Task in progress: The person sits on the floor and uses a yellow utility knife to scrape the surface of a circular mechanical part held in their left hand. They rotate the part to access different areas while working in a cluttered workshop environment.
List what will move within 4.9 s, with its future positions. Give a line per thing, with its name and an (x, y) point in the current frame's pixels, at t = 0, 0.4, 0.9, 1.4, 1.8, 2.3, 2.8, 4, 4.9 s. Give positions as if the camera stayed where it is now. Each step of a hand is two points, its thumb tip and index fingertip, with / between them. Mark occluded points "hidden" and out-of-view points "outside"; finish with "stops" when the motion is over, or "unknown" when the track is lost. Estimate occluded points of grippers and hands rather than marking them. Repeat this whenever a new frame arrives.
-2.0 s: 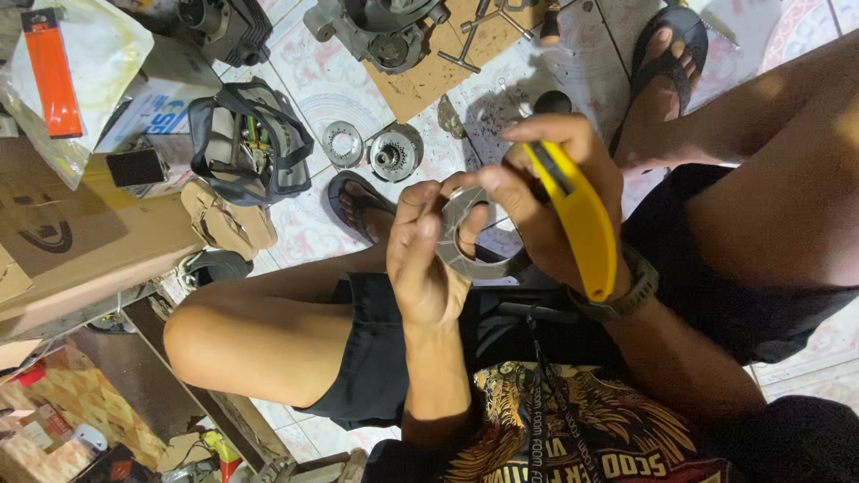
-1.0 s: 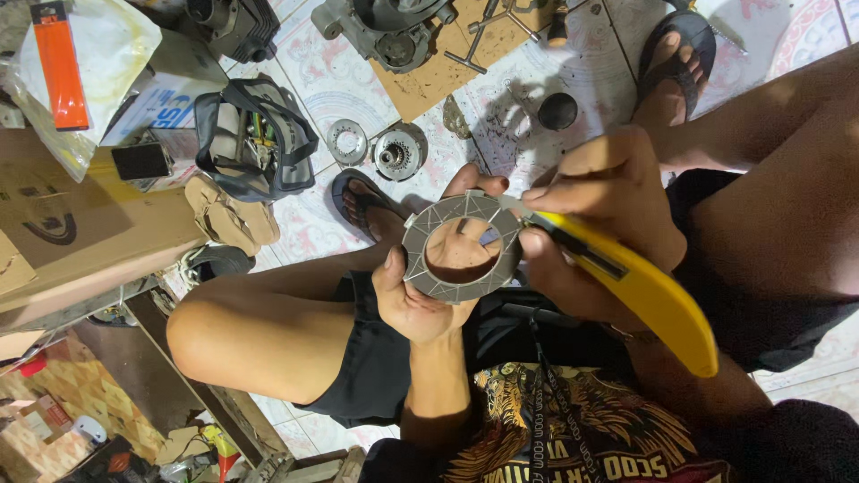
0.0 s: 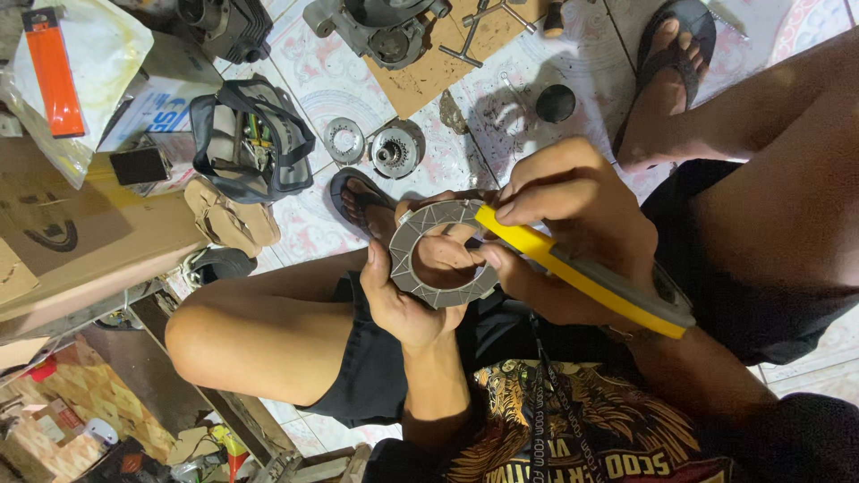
yellow utility knife: (580, 271) (578, 276) (580, 274) (565, 268) (560, 270) (576, 275) (567, 274) (566, 277) (608, 259)
left hand: (374, 255)/(463, 258) (379, 256)/(451, 232) (377, 256)/(464, 265) (386, 250)/(450, 244) (389, 256)/(457, 261) (387, 258)/(473, 272) (392, 257)/(468, 264) (389, 253)/(451, 251) (384, 253)/(432, 210)
right hand: (489, 255)/(508, 223) (488, 249)/(504, 222) (491, 252)/(502, 227) (486, 240)/(498, 227) (481, 237)/(493, 222) (489, 243)/(506, 229) (488, 240)/(500, 227) (488, 242)/(495, 232) (514, 237)/(531, 208)

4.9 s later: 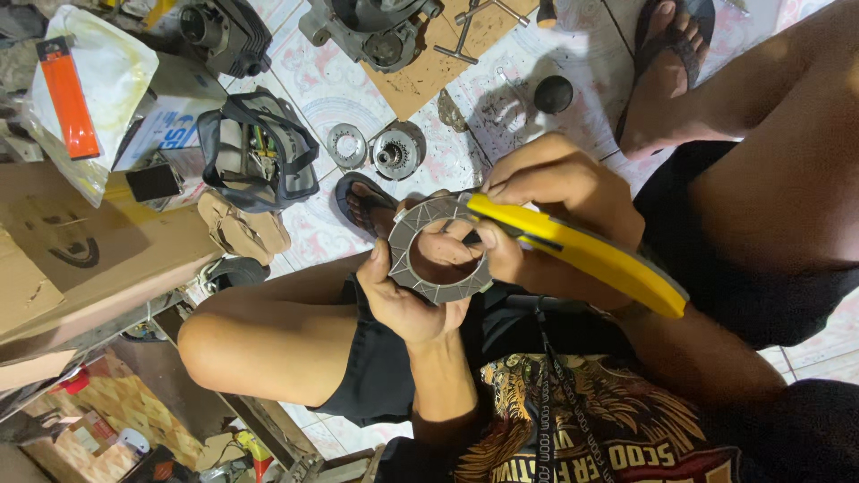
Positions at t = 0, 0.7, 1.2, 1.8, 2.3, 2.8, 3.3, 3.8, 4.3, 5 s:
ring-shaped grooved clutch plate: (443, 248) (442, 250) (441, 253) (443, 251) (445, 254) (448, 254) (449, 253) (456, 255) (476, 254) (444, 253)
yellow utility knife: (577, 250) (554, 276) (555, 281) (556, 278) (552, 276) (555, 277) (558, 276) (614, 216) (575, 197) (585, 270)
left hand: (375, 255)/(419, 211) (381, 258)/(447, 255) (382, 261)/(419, 237) (386, 259)/(437, 250) (387, 261)/(460, 269) (385, 259)/(422, 227) (388, 256)/(429, 234) (384, 262)/(480, 247) (405, 254)/(450, 213) (378, 254)/(461, 266)
right hand: (485, 233)/(501, 203) (469, 239)/(481, 228) (472, 256)/(480, 232) (465, 237)/(481, 224) (470, 247)/(481, 224) (472, 241)/(482, 224) (474, 243)/(482, 222) (535, 180)/(536, 156) (475, 230)/(511, 139) (490, 254)/(503, 220)

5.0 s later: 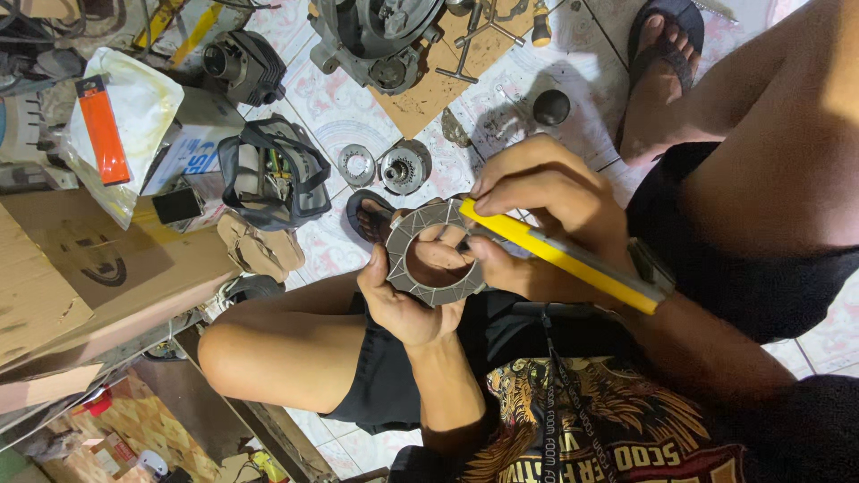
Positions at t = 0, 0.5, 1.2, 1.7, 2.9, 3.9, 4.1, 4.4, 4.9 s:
yellow utility knife: (558, 255) (547, 265) (545, 267) (536, 266) (545, 273) (553, 270) (551, 252) (544, 253) (545, 256)
right hand: (472, 245)/(481, 212) (469, 256)/(466, 228) (466, 249)/(467, 231) (462, 243)/(457, 226) (466, 254)/(466, 231) (465, 234)/(472, 213) (459, 236)/(470, 211) (460, 234)/(462, 214) (466, 234)/(465, 221)

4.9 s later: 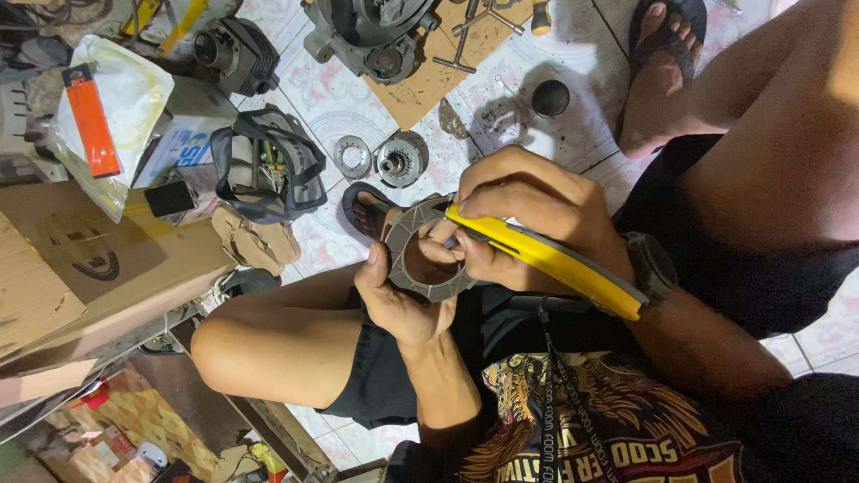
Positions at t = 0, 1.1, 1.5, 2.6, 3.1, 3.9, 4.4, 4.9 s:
yellow utility knife: (545, 255) (547, 258) (549, 254) (591, 236) (555, 245) (543, 243) stops
left hand: (375, 256)/(448, 264) (377, 256)/(450, 266) (378, 256)/(451, 264) (371, 250)/(452, 262) (374, 260)/(408, 229) (381, 259)/(410, 246) (380, 260)/(454, 254) (378, 260)/(447, 254)
right hand: (463, 233)/(463, 219) (466, 233)/(465, 222) (468, 236)/(467, 218) (484, 218)/(497, 193) (456, 227)/(473, 202) (446, 227)/(471, 205) (443, 226)/(468, 206) (441, 225)/(464, 210)

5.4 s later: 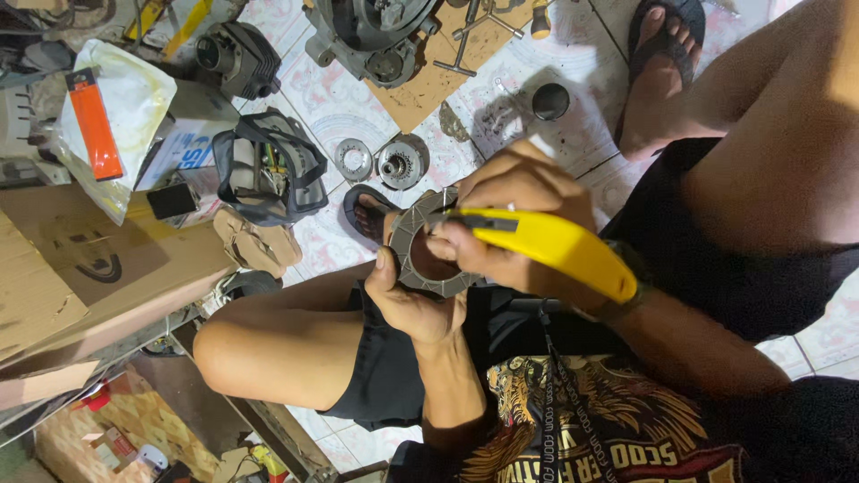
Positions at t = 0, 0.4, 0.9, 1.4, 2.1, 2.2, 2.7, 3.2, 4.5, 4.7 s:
yellow utility knife: (540, 241) (595, 207) (509, 212) (549, 185) (560, 223) (557, 228) (545, 257) (548, 263) (538, 268) (534, 264)
left hand: (382, 262)/(445, 259) (367, 262)/(443, 236) (391, 259)/(418, 254) (391, 260)/(431, 227) (379, 256)/(438, 234) (380, 253)/(413, 241) (368, 253)/(444, 264) (370, 254)/(378, 209) (371, 257)/(447, 255) (377, 257)/(454, 257)
right hand: (437, 232)/(466, 214) (512, 166)/(540, 137) (433, 238)/(456, 159) (491, 142)/(509, 117) (497, 202)/(471, 159) (478, 210)/(484, 177) (463, 248)/(464, 224) (467, 246)/(466, 231) (466, 252)/(461, 230) (461, 246)/(459, 224)

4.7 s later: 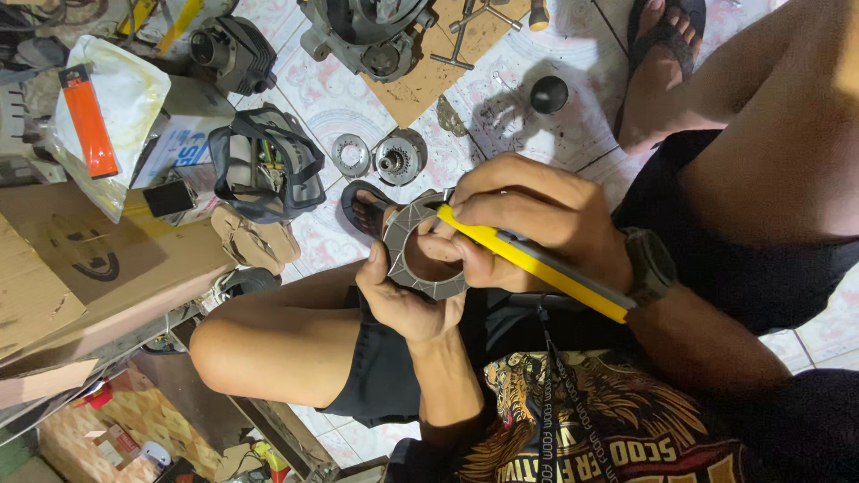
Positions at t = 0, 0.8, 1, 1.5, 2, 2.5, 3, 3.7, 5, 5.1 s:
ring-shaped grooved clutch plate: (429, 248) (445, 248) (435, 248) (431, 244) (431, 233) (399, 208) (372, 168) (265, 25) outside outside
yellow utility knife: (534, 262) (578, 231) (578, 232) (533, 254) (510, 183) (460, 133) (471, 72) hidden hidden hidden
left hand: (375, 254)/(453, 255) (383, 257)/(447, 233) (372, 251)/(456, 268) (375, 254)/(375, 208) (367, 235)/(439, 244) (335, 167)/(415, 139) (306, 120)/(431, 111) outside outside outside
right hand: (460, 244)/(457, 221) (491, 215)/(504, 174) (496, 210)/(497, 186) (446, 249)/(459, 210) (430, 227)/(454, 131) (387, 179)/(387, 94) (393, 137)/(370, 59) unknown

